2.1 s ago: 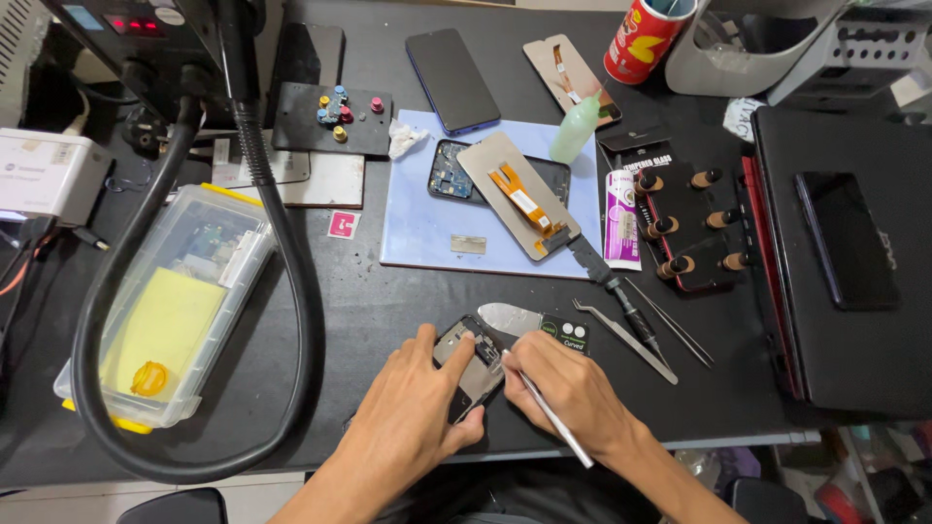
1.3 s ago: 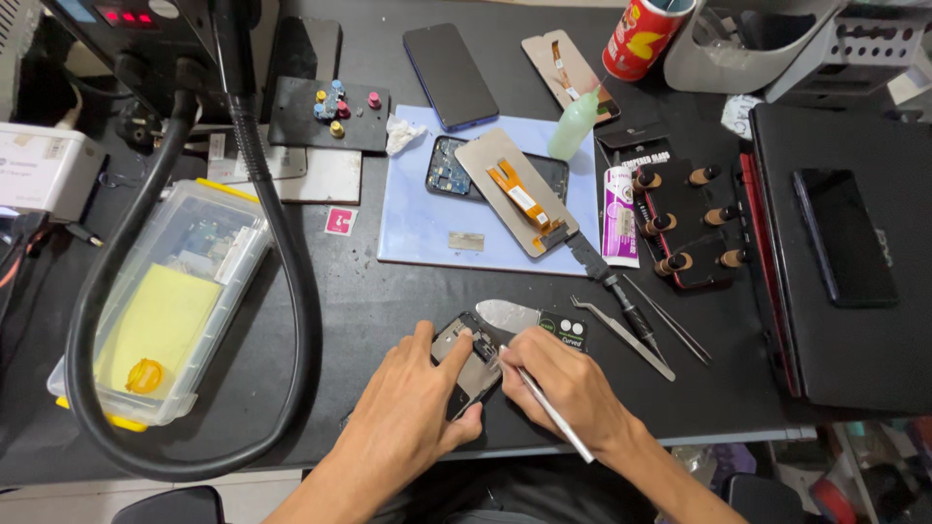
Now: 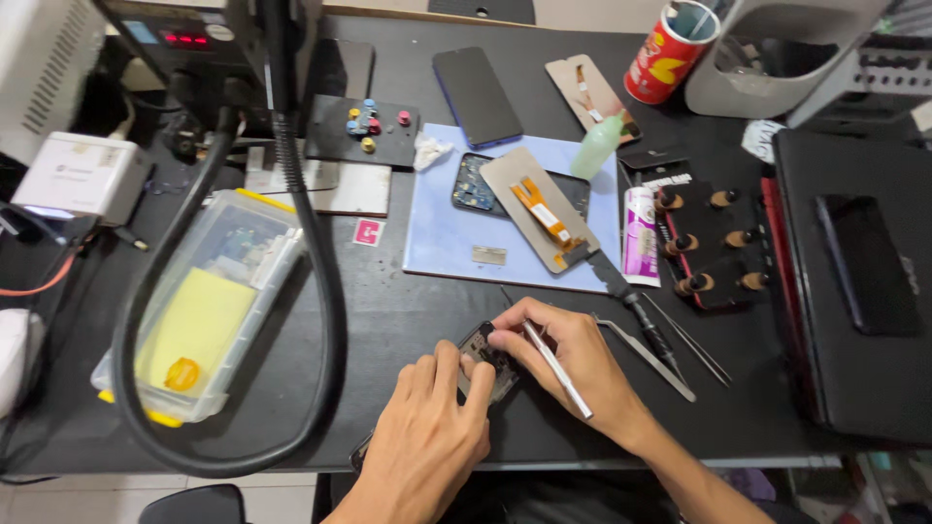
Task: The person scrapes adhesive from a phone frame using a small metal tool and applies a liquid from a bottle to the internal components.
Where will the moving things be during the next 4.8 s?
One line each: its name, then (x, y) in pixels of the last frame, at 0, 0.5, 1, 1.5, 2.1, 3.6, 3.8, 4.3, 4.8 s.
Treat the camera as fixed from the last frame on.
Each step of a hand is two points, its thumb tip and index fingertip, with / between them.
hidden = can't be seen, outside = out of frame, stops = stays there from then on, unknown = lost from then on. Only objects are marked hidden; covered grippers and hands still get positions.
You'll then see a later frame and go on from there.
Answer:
silver craft knife: (548, 355) (466, 348) (471, 345) (448, 296) (525, 299) (591, 438) (588, 446) (611, 462) (589, 457)
black phone frame with gray metal plate: (453, 390) (402, 385) (406, 386) (415, 389) (450, 400) (463, 401) stops
left hand: (466, 416)/(469, 367) (428, 403)/(426, 362) (427, 405)/(428, 351) (449, 415)/(439, 358) (482, 436)/(464, 351) (496, 438)/(474, 351) stops
right hand: (498, 341)/(503, 329) (452, 341)/(443, 318) (450, 342)/(447, 320) (403, 288)/(425, 283) (478, 272)/(470, 267) (557, 410)/(569, 397) (554, 412)/(560, 401) (582, 433)/(584, 414) (548, 426)/(561, 418)

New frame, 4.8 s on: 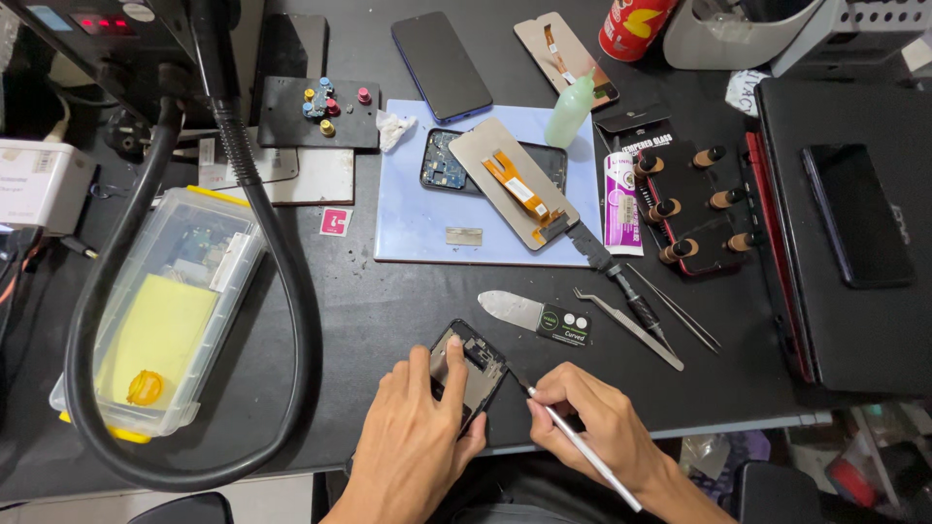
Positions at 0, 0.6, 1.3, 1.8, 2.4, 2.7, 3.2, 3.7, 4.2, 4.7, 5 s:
silver craft knife: (574, 438) (573, 437) (569, 436) (569, 435) (566, 434) (563, 426) (569, 411) (572, 431) (564, 427) (564, 423) (554, 413)
right hand: (531, 409)/(543, 401) (529, 409)/(541, 401) (524, 406)/(542, 400) (523, 403)/(539, 397) (521, 402)/(535, 394) (519, 399)/(533, 393) (524, 388)/(538, 376) (525, 401)/(539, 393) (521, 399)/(530, 385) (519, 394)/(529, 380) (509, 386)/(520, 373)

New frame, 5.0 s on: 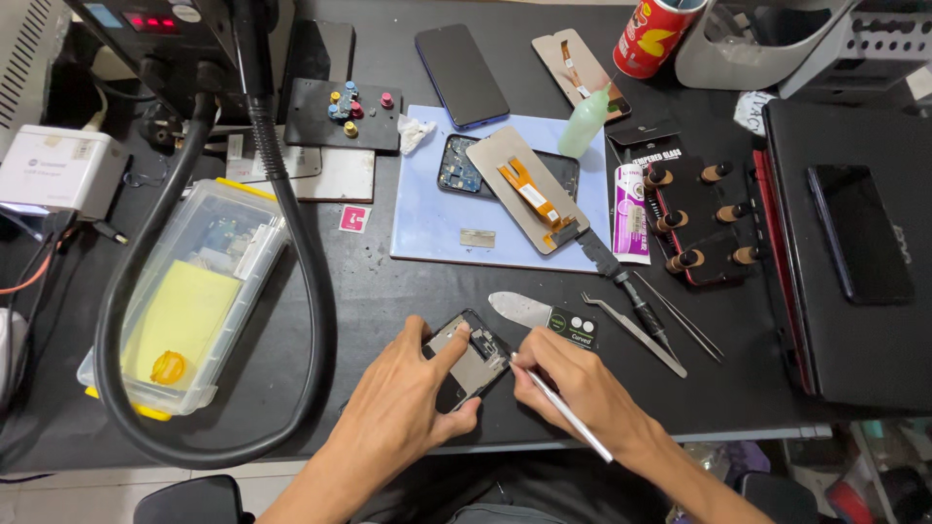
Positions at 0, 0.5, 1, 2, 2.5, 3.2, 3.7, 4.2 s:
right hand: (518, 379)/(528, 366) (528, 399)/(537, 388) (528, 397)/(540, 388) (528, 395)/(539, 386) (522, 387)/(535, 378) (517, 382)/(527, 371) (520, 390)/(536, 379) (522, 389)/(537, 378)

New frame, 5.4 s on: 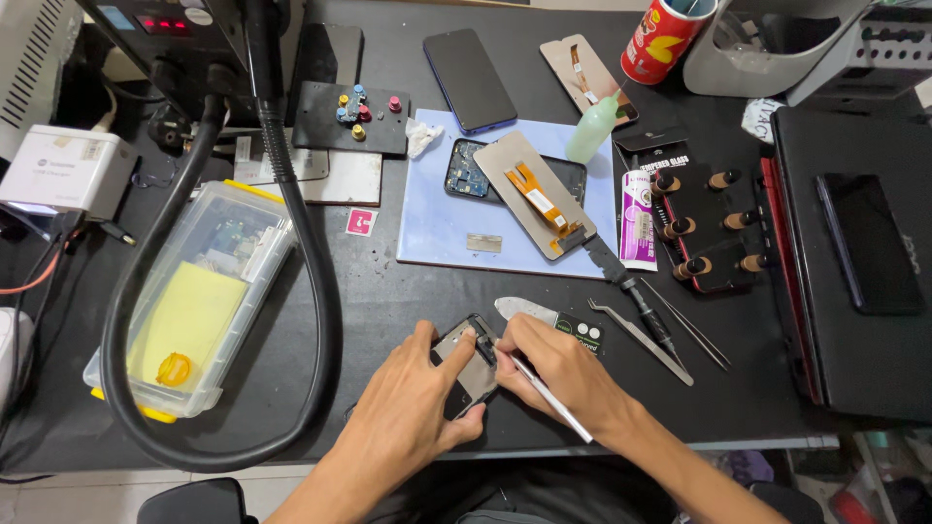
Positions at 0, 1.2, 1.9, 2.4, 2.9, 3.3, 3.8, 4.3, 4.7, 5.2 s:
silver craft knife: (542, 390) (548, 384) (554, 377) (552, 373) (558, 372) (564, 364) (521, 336) (507, 339) stops
right hand: (502, 361)/(515, 349) (501, 363)/(516, 348) (504, 361)/(518, 344) (505, 359)/(516, 343) (507, 359)/(524, 347) (512, 336)/(510, 319) (483, 325)/(487, 309) (494, 332)/(492, 316) (496, 331)/(494, 315) (486, 333)/(496, 317)

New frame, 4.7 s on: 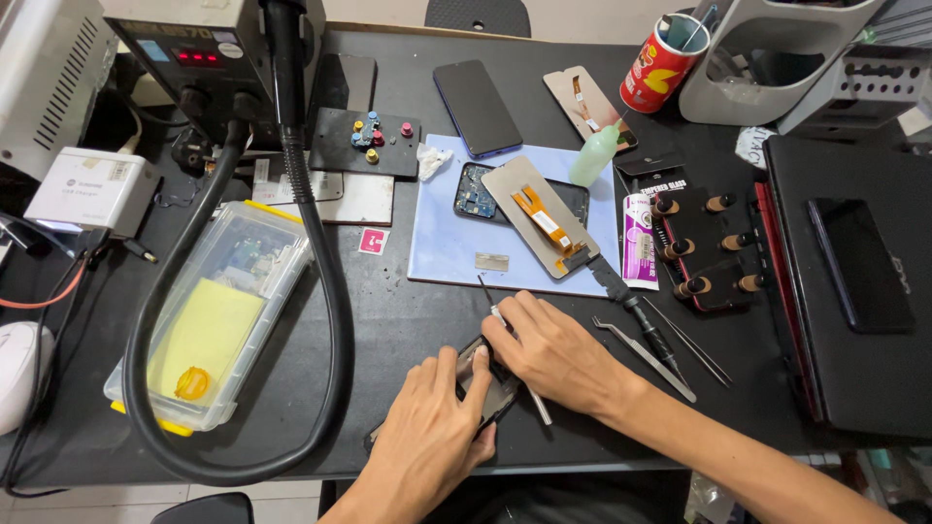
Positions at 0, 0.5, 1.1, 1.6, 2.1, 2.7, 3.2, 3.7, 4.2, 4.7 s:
silver craft knife: (517, 355) (519, 354) (521, 356) (539, 358) (471, 306) (577, 370) (581, 442) stops
right hand: (505, 348)/(503, 332) (494, 350)/(505, 334) (497, 347)/(505, 331) (515, 341)/(520, 328) (442, 304)/(442, 285) (538, 341)/(532, 315) (540, 419)/(552, 408) (543, 420)/(551, 413) (543, 420)/(554, 414) (540, 414)/(554, 406)

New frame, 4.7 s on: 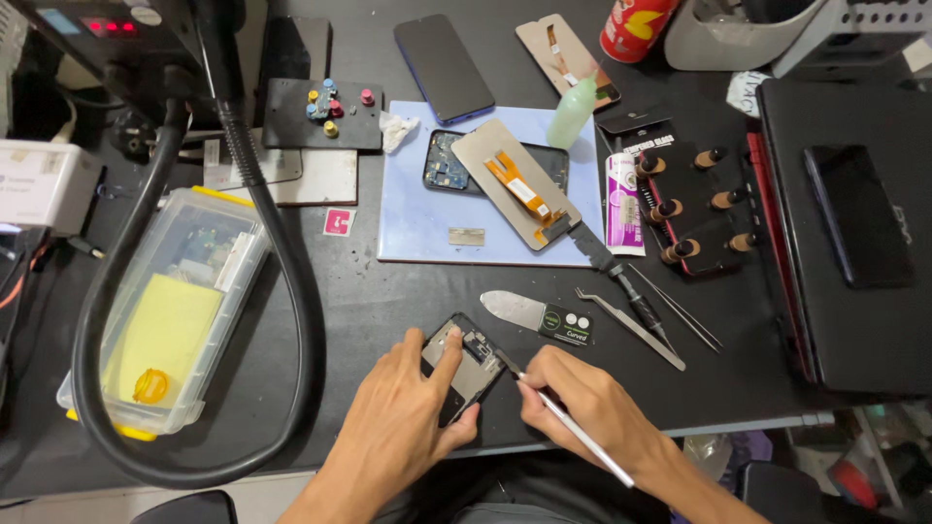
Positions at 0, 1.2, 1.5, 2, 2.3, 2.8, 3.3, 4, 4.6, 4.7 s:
silver craft knife: (566, 421) (543, 403) (532, 389) (532, 385) (579, 416) (571, 427) (559, 420) (556, 420) (547, 403) (553, 403)
right hand: (522, 393)/(534, 384) (500, 372)/(512, 365) (489, 361)/(503, 352) (489, 361)/(500, 350) (531, 388)/(542, 372) (523, 395)/(532, 382) (515, 388)/(518, 367) (507, 383)/(523, 372) (501, 373)/(509, 359) (505, 372)/(511, 358)

